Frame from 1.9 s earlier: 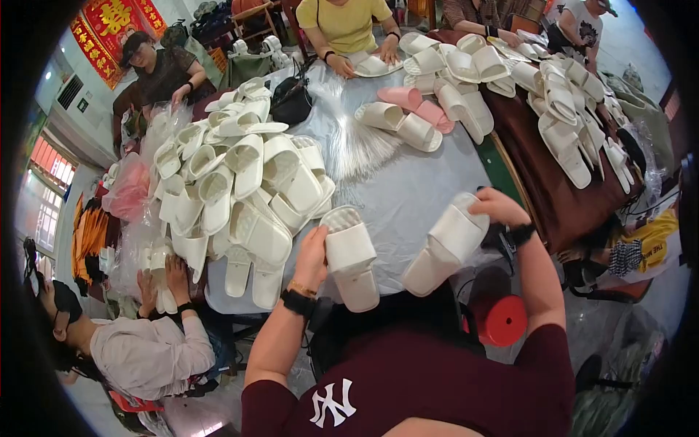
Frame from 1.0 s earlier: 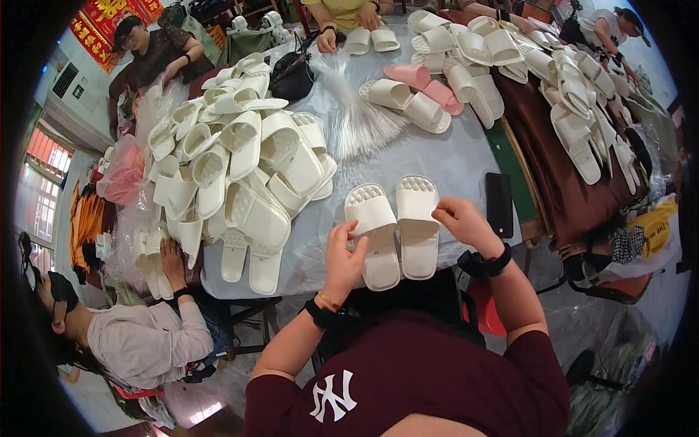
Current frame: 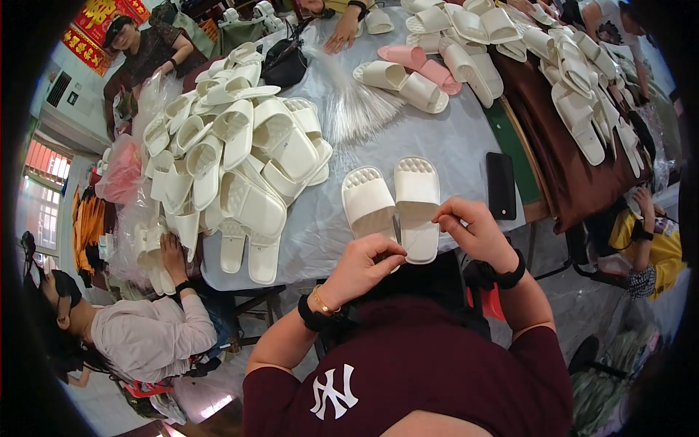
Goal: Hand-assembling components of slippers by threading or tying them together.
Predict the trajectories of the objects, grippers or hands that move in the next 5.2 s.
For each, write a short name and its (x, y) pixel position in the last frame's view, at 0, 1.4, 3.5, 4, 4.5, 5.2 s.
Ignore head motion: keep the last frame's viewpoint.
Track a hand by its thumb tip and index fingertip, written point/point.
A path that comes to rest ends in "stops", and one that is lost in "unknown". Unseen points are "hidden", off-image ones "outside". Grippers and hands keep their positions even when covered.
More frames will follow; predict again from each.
white slipper: (370, 213) (372, 218) (377, 230) stops
clear plastic tie: (421, 232) (394, 220) (397, 170) stops
left hand: (400, 259)/(402, 254) (373, 241)/(376, 232) (387, 177)/(387, 174) (393, 177)/(392, 174) stops
right hand: (443, 220)/(438, 219) (419, 233)/(414, 225) (412, 160)/(406, 157) (409, 168)/(405, 166) (405, 171)/(401, 169) (403, 171)/(399, 169)

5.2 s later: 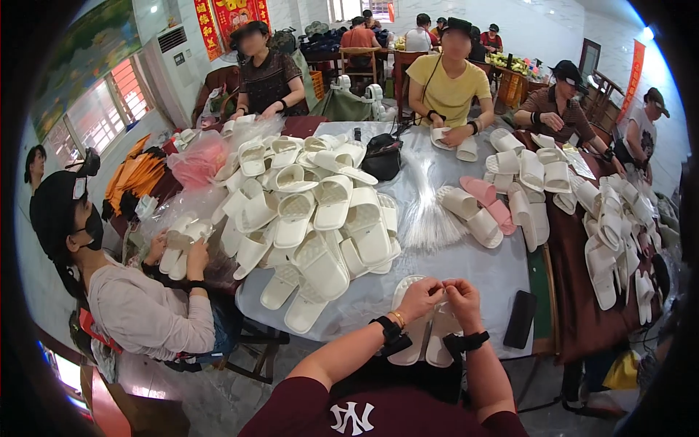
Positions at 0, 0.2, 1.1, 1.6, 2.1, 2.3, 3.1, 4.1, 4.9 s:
white slipper: (410, 326) (410, 326) (410, 326) (408, 315) (294, 167) (288, 164) hidden hidden hidden
white slipper: (442, 328) (442, 328) (442, 328) (441, 310) (307, 135) (314, 162) hidden hidden hidden
white slipper: (484, 228) (484, 228) (484, 228) (484, 228) (484, 228) (484, 228) (455, 308) (421, 322) (421, 317)
white slipper: (458, 202) (458, 202) (458, 202) (458, 202) (458, 202) (458, 202) (485, 279) (465, 322) (458, 317)
clear plastic tie: (443, 286) (443, 285) (448, 283) (428, 255) hidden hidden hidden hidden hidden
left hand: (442, 291)/(440, 289) (442, 290)/(440, 289) (444, 287)/(444, 286) (429, 239)/(430, 244) (253, 100)/(258, 105) (273, 168)/(272, 158) (421, 318)/(417, 304) (407, 280)/(413, 274) (396, 278)/(388, 277)
right hand: (449, 287)/(446, 284) (448, 288)/(444, 285) (454, 286)/(451, 284) (480, 282)/(477, 280) (490, 275)/(488, 272) (493, 253)/(496, 246) (442, 347)/(436, 334) (477, 314)/(482, 288) (453, 325)/(462, 322)

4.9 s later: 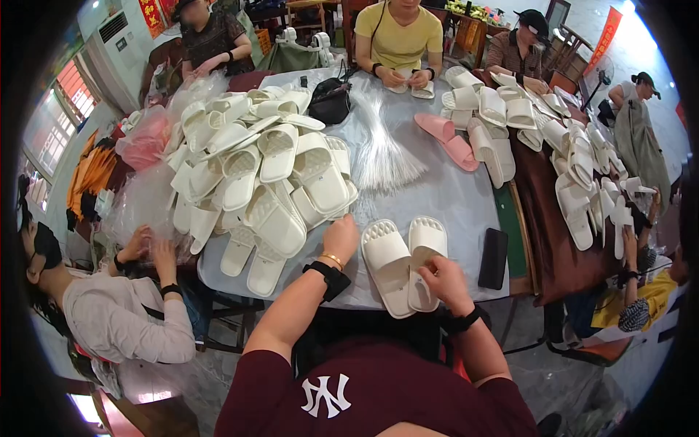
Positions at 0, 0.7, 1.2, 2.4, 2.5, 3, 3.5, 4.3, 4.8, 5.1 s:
clear plastic tie: (356, 216) (374, 259) (408, 271) (376, 236) (377, 234) (380, 233) (398, 248) (398, 245) (419, 231) (421, 227)
left hand: (356, 224)/(347, 224) (367, 254)/(362, 256) (373, 302)/(370, 301) (367, 227)/(361, 227) (369, 227)/(362, 228) (370, 226)/(369, 224) (373, 207)/(373, 205) (402, 215)/(401, 214) (412, 213)/(424, 202) (413, 213)/(423, 207)
right hand: (422, 269)/(431, 265) (402, 258)/(412, 259) (435, 265)/(439, 265) (387, 256)/(392, 261) (387, 256)/(392, 261) (388, 258)/(391, 262) (429, 277)/(432, 279) (380, 297)/(385, 297) (415, 273)/(415, 270) (417, 273)/(417, 270)

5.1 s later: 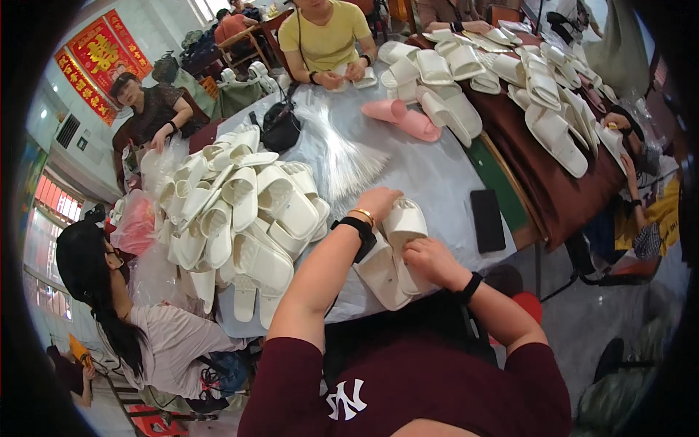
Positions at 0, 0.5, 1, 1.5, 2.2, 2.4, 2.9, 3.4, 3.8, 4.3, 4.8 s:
white slipper: (381, 270) (381, 270) (381, 270) (381, 270) (381, 270) (381, 270) (381, 270) (219, 214) (173, 193) (206, 173) (206, 173)
white slipper: (408, 238) (408, 255) (408, 255) (408, 255) (408, 255) (408, 255) (408, 255) (237, 176) (165, 160) (176, 197) (176, 199)
clear plastic tie: (403, 216) (400, 215) (386, 215) (381, 218) (380, 217) (384, 219) (390, 213) (201, 137) hidden hidden hidden
left hand: (392, 205)/(400, 195) (387, 203)/(385, 203) (382, 218)/(382, 214) (374, 221)/(374, 212) (375, 221)/(377, 217) (378, 222)/(381, 218) (383, 217)/(384, 213) (183, 122)/(190, 121) (157, 181)/(160, 183) (192, 201)/(190, 201) (215, 201)/(208, 193)
right hand: (412, 263)/(411, 260) (418, 246)/(414, 239) (390, 216)/(390, 212) (389, 218)/(387, 214) (386, 219)/(386, 216) (387, 220)/(388, 219) (399, 211)/(397, 207) (430, 205)/(426, 205) (425, 210)/(422, 209) stops

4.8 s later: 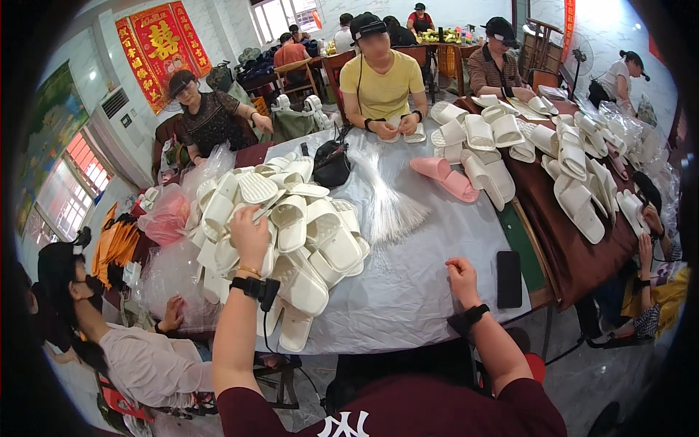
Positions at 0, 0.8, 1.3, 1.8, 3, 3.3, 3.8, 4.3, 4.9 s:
black smartphone: (509, 279) (509, 279) (507, 267) (524, 256) hidden hidden hidden hidden hidden
left hand: (262, 218)/(256, 208) (366, 301)/(366, 289) (373, 321)/(371, 309) (373, 322)/(371, 312) (379, 325)/(376, 314) stops
right hand: (451, 266)/(448, 265) (479, 285)/(485, 269) (499, 288)/(516, 266) (521, 265)/(528, 248) (566, 219)/(566, 212) stops

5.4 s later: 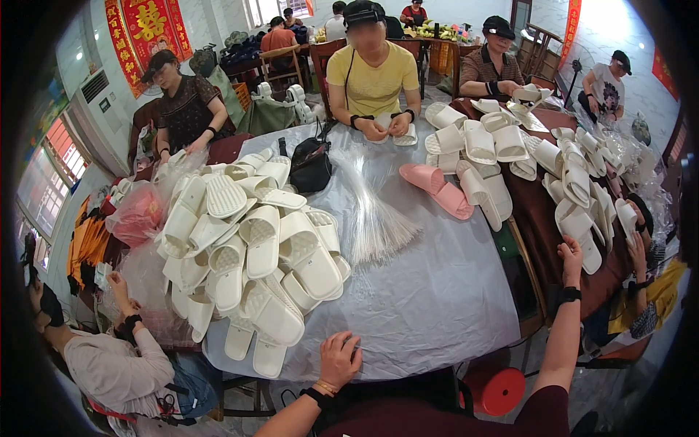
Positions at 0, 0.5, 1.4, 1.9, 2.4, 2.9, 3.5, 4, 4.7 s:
pink slipper: (453, 200) (453, 200) (453, 200) (443, 189) (452, 219) (407, 323) (383, 333) (398, 332) (394, 329)
pink slipper: (423, 178) (423, 178) (423, 178) (420, 177) (432, 190) (425, 289) (442, 295) (437, 325) (434, 325)
right hand: (563, 243)/(564, 236) (563, 243)/(563, 236) (520, 237)/(523, 229) (450, 206)/(445, 191) (454, 219)/(456, 212) (424, 312)/(426, 308) (448, 302)/(461, 275) (447, 316)/(445, 288) (449, 321)/(452, 296)

